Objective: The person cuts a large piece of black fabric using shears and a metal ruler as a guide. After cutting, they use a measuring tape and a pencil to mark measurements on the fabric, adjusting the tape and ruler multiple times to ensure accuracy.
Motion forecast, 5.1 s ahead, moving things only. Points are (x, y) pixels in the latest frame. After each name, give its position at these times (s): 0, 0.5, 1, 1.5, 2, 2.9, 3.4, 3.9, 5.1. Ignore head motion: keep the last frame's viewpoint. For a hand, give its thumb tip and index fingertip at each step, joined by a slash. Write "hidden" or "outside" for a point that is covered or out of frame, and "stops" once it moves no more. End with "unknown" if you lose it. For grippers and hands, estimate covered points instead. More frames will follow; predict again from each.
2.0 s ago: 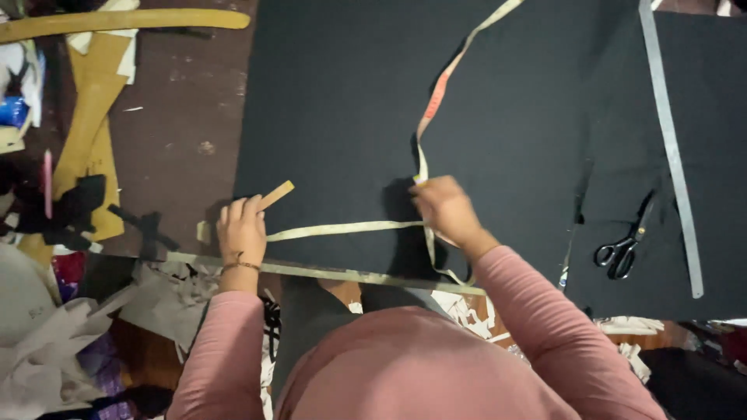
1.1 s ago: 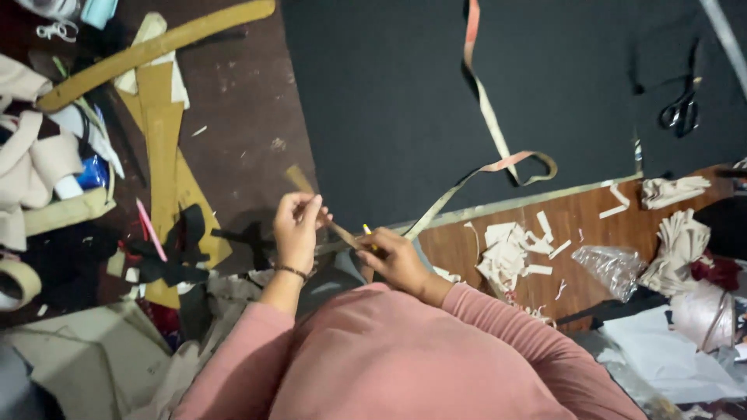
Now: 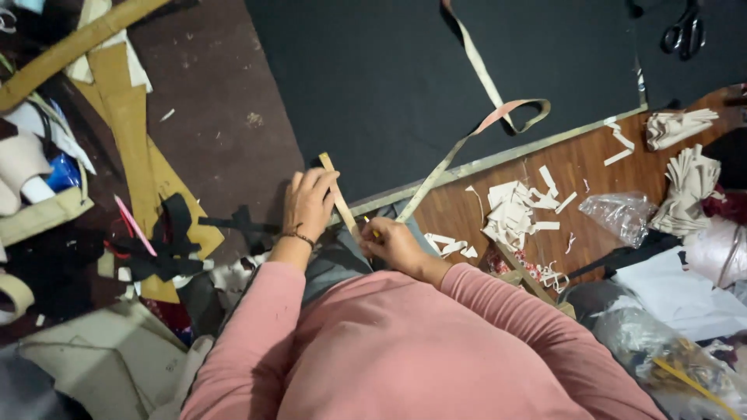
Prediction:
measuring tape: (493, 117) (481, 125) (475, 127) (475, 127) (475, 127) (468, 124) (465, 123) (465, 121) (465, 115)
short yellow pencil: (373, 230) (357, 241) (357, 253) (358, 255) (359, 256) (359, 198) (316, 168) (315, 170) (347, 152)
left hand: (333, 195)/(337, 177) (328, 204)/(323, 176) (330, 218)/(323, 182) (331, 219)/(323, 186) (330, 217)/(323, 187) (329, 217)/(322, 188) (326, 218)/(318, 188) (327, 217)/(319, 186) (318, 180)/(308, 149)
right hand: (366, 248)/(363, 238) (352, 257)/(350, 249) (350, 264)/(348, 254) (351, 267)/(349, 257) (351, 268)/(349, 259) (363, 207)/(367, 202) (318, 165)/(319, 167) (321, 165)/(321, 167) (351, 154)/(350, 150)

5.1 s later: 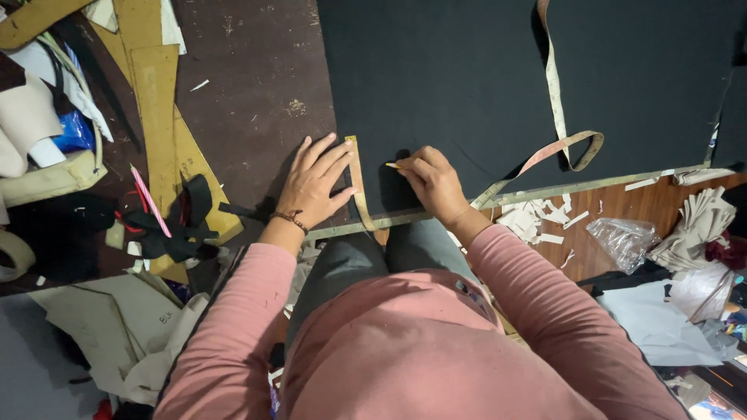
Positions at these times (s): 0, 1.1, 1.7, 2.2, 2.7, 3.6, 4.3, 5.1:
measuring tape: (537, 157) (536, 157) (537, 156) (535, 155) (536, 149) (542, 143) stops
short yellow pencil: (394, 166) (394, 166) (394, 164) (351, 123) (350, 125) (401, 116) stops
left hand: (356, 188)/(353, 154) (355, 186)/(350, 146) (355, 186)/(350, 145) (351, 186)/(346, 147) (352, 185)/(346, 147) (348, 138)/(346, 89) stops
right hand: (398, 168)/(398, 164) (398, 168)/(398, 165) (399, 167)/(398, 163) (356, 124)/(354, 121) (358, 122)/(357, 126) (407, 119)/(405, 114) stops

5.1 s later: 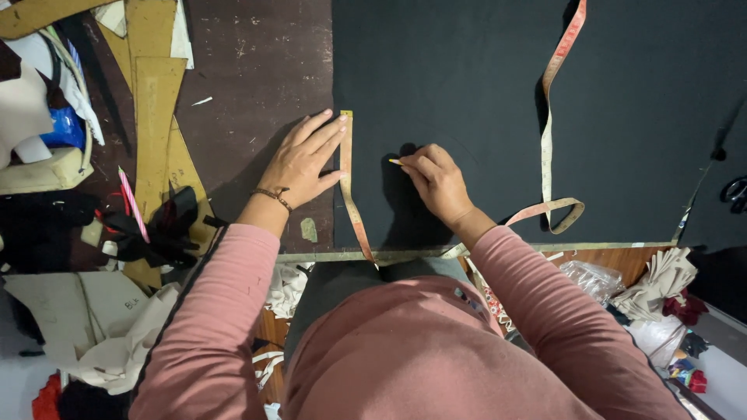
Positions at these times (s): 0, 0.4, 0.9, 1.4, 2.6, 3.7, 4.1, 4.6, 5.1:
measuring tape: (525, 213) (525, 213) (540, 206) (551, 201) (480, 242) (477, 242) (478, 242) (479, 241) (467, 242)
short yellow pencil: (397, 162) (397, 162) (348, 107) (349, 110) (480, 154) (481, 152) (480, 153) (480, 153) (414, 92)
left hand: (341, 173)/(347, 128) (342, 174)/(347, 127) (341, 175)/(340, 131) (341, 175)/(340, 131) (347, 129)/(354, 76) stops
right hand: (404, 165)/(402, 161) (404, 165)/(403, 162) (355, 107)/(354, 106) (355, 108)/(355, 110) (481, 156)/(486, 152) (483, 157)/(486, 152) (483, 157)/(486, 152) (483, 157)/(486, 152) (421, 99)/(421, 94)

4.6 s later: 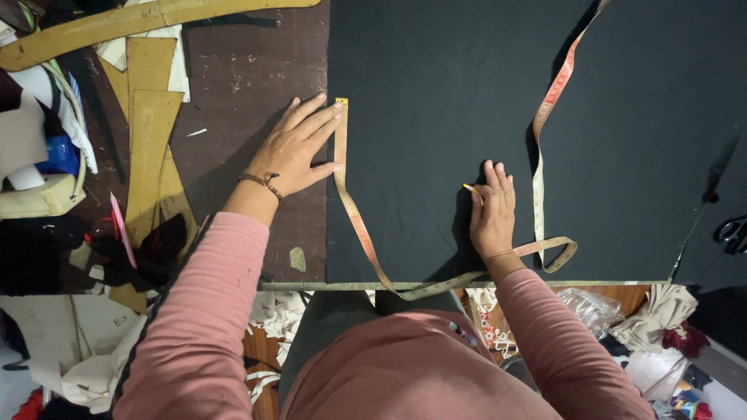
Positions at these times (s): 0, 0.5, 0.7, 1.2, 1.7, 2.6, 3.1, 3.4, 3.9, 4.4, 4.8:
measuring tape: (465, 279) (453, 280) (454, 277) (449, 276) (441, 278) (504, 229) (470, 237) (458, 243) (455, 244) (452, 242) (416, 238)
short yellow pencil: (469, 188) (403, 130) (344, 97) (340, 96) (346, 94) (343, 168) (323, 176) (322, 176) (320, 181) (322, 174) (335, 27)
left hand: (337, 167)/(341, 116) (336, 164)/(340, 113) (336, 167)/(337, 116) (335, 165)/(337, 115) (336, 165)/(339, 112) (344, 105)/(345, 56) (332, 103)/(338, 51) (332, 103)/(337, 51) (331, 106)/(337, 54) (331, 106)/(336, 53) (326, 108)/(332, 51)
right hand: (472, 192)/(475, 188) (409, 137)/(410, 132) (351, 101)/(348, 97) (351, 93)/(346, 95) (360, 93)/(353, 94) (348, 173)/(347, 163) (330, 177)/(327, 169) (330, 178)/(328, 170) (328, 182)/(327, 175) (333, 175)/(331, 170) (349, 33)/(344, 30)

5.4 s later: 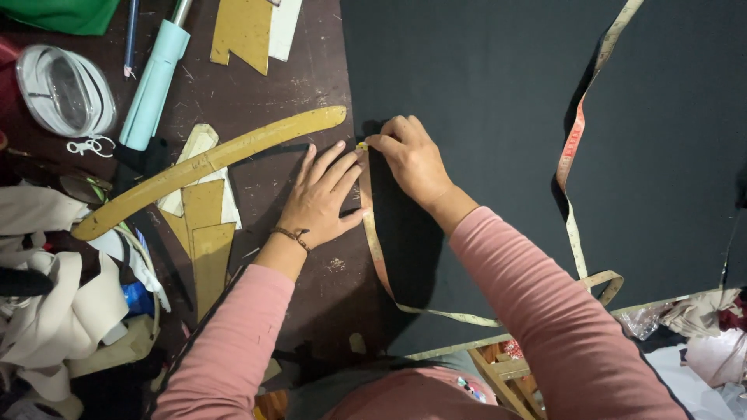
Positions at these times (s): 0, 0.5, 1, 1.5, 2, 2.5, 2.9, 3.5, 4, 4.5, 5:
measuring tape: (479, 320) (480, 317) (550, 280) (551, 281) (551, 280) (478, 300) (474, 296) (475, 289) (484, 255) (486, 250) (480, 250)
short yellow pencil: (364, 145) (396, 163) (392, 231) (390, 232) (391, 231) (382, 96) (362, 84) (405, 78) (423, 84) (422, 84) (389, 27)
left hand: (366, 209)/(364, 164) (367, 193)/(366, 148) (370, 159)/(372, 110) (371, 156)/(369, 109) (370, 157)/(369, 109) (372, 157)/(368, 109) (369, 154)/(365, 107) (369, 143)/(366, 96) (354, 101)/(354, 48) stops
right hand: (378, 142)/(373, 145) (405, 172)/(400, 165) (395, 232)/(391, 226) (398, 234)/(390, 225) (396, 234)/(390, 228) (392, 100)/(386, 97) (372, 78)/(364, 76) (412, 79)/(406, 68) (435, 92)/(431, 84) (433, 91)/(430, 83) (400, 30)/(395, 22)

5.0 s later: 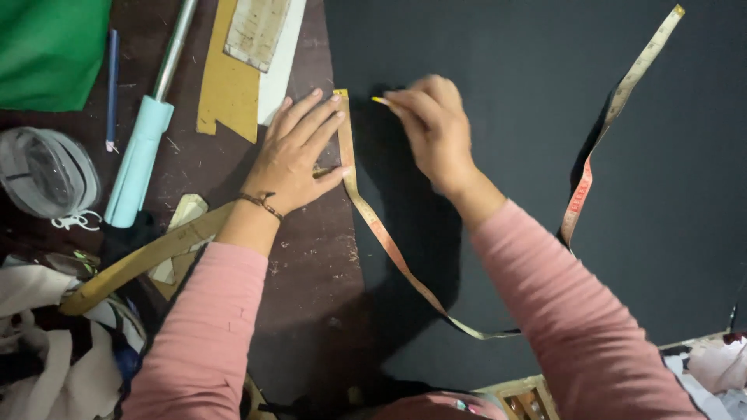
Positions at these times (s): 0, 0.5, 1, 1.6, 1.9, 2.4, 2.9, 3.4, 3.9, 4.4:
measuring tape: (479, 335) (470, 332) (474, 330) (474, 301) (472, 301) (472, 297) stops
short yellow pencil: (383, 102) (342, 86) (384, 83) (423, 88) (422, 87) (422, 88) (422, 87) (437, 86) (435, 86) (386, 21)
left hand: (350, 166)/(344, 115) (349, 168)/(341, 114) (350, 163)/(347, 107) (356, 109)/(351, 54) (355, 109)/(351, 55) (351, 105)/(349, 45) stops
right hand: (395, 104)/(389, 98) (354, 79)/(342, 77) (398, 84)/(389, 78) (436, 94)/(432, 88) (436, 94)/(432, 88) (436, 94)/(432, 88) (436, 94)/(431, 88) (443, 91)/(439, 84) (442, 91)/(439, 83) (394, 20)/(391, 14)

